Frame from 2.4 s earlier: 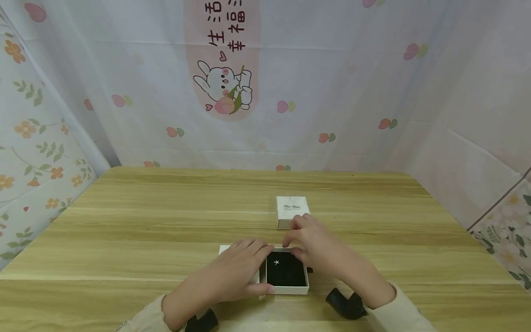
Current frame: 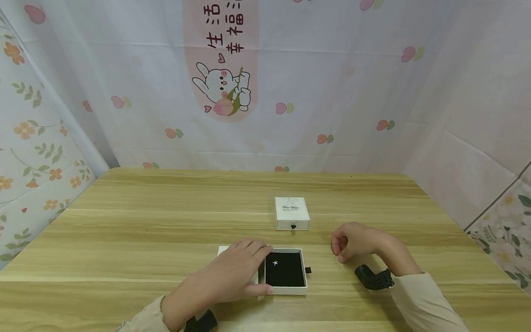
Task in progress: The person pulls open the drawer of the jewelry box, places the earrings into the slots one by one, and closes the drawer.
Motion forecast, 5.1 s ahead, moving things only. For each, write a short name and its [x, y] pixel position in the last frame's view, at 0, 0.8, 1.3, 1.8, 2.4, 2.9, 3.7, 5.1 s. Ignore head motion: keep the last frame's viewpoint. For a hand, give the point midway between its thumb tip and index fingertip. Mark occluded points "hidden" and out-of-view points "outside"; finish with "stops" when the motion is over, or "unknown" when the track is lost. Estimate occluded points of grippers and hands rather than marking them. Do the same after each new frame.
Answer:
silver star earring: hidden hidden hidden hidden [328, 246] [316, 244] [293, 257] [291, 264]
right hand: [342, 260] [339, 259] [338, 254] [336, 252] [333, 247] [320, 244] [298, 258] [295, 262]

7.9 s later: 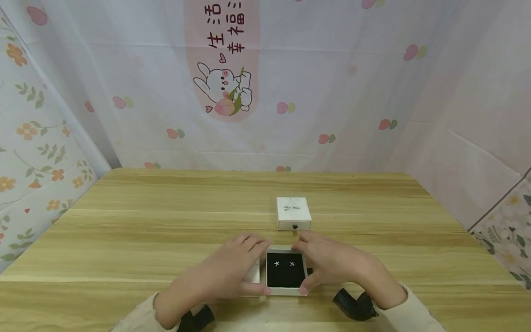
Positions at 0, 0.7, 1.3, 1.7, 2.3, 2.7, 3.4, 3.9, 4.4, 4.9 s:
left hand: [274, 267] [250, 270] [249, 271] [250, 271] [251, 272] [254, 271] stops

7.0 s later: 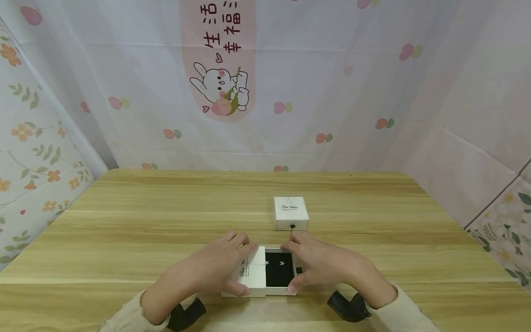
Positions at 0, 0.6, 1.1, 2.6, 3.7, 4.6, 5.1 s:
white drawer tray with black insert: [279, 271] [277, 271] [275, 270] [274, 271] [272, 271] [268, 270] hidden
right hand: [287, 269] [283, 268] [277, 269] [290, 271] [286, 272] [275, 274] [272, 273]

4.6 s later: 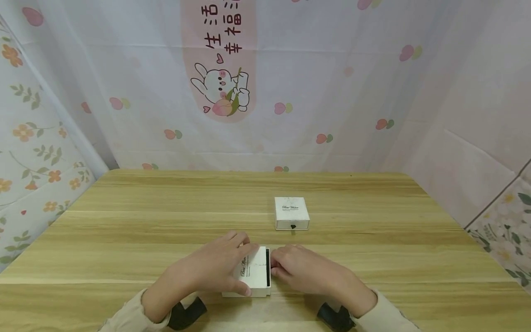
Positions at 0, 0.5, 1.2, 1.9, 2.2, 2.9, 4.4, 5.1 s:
white jewelry box sleeve with lettering: [246, 270] [246, 270] [246, 271] [246, 270] [247, 270] [250, 271] [253, 264] [253, 258]
right hand: [275, 274] [273, 273] [272, 272] [267, 264] [268, 264] [272, 267] [276, 269] [277, 267]

